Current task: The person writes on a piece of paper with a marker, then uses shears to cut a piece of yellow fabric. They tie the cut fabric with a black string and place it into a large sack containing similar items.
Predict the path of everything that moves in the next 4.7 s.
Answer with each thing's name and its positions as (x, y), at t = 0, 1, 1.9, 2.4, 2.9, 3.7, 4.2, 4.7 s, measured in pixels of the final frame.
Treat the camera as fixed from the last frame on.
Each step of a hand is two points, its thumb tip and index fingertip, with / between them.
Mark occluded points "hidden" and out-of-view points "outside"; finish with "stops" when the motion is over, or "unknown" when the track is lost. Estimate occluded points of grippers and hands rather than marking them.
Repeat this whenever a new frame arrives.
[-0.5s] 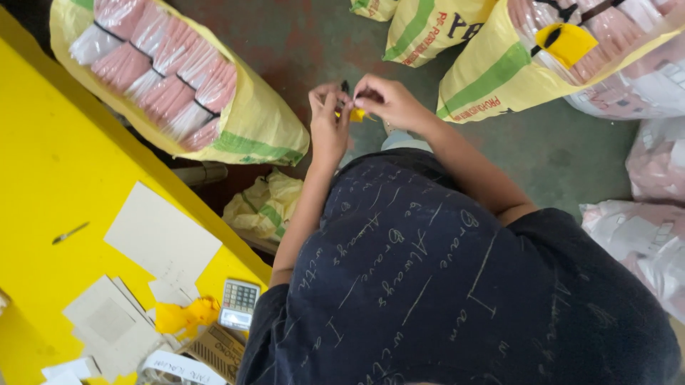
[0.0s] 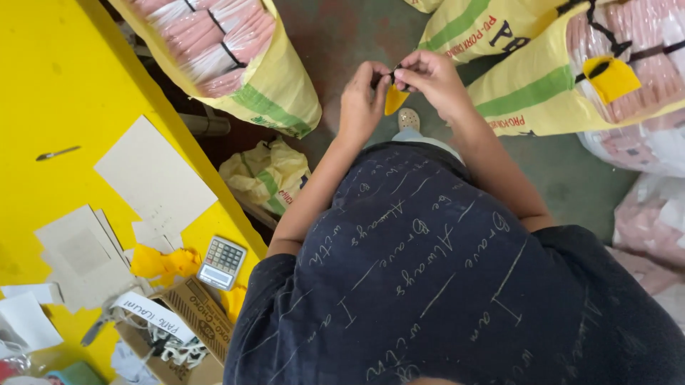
yellow fabric piece with black string: (395, 97) (366, 95) (352, 90) (356, 76) (376, 18) outside outside outside
open yellow sack of pink and white bundles: (225, 53) (225, 53) (225, 53) (225, 53) (225, 53) (225, 53) outside outside
left hand: (385, 79)/(384, 78) (363, 78)/(367, 69) (347, 78)/(346, 71) (337, 70)/(338, 73) (331, 34)/(335, 40) outside outside outside
right hand: (396, 74)/(398, 71) (371, 80)/(371, 68) (346, 79)/(349, 72) (364, 48)/(358, 51) outside outside outside outside

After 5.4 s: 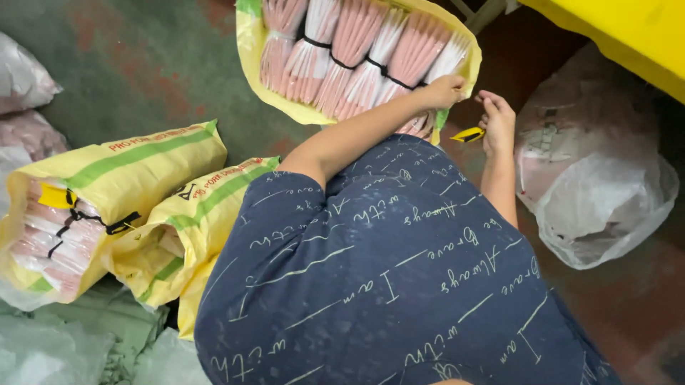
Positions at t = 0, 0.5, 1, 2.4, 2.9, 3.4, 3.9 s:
yellow fabric piece with black string: (468, 135) (458, 138) (430, 165) (414, 154) (411, 153) (406, 153) (391, 160)
open yellow sack of pink and white bundles: (355, 62) (355, 64) (337, 70) (342, 65) (344, 65) (336, 67) (325, 42)
left hand: (469, 97)/(468, 92) (462, 90)/(462, 91) (391, 141)/(394, 132) (393, 149)/(395, 143) (392, 141)/(397, 144) (387, 137)/(388, 143) (378, 126)/(385, 127)
right hand: (487, 97)/(482, 91) (475, 101)/(470, 95) (422, 122)/(427, 129) (426, 120)/(427, 126) (422, 121)/(422, 126) (417, 120)/(417, 125) (412, 131)/(418, 128)

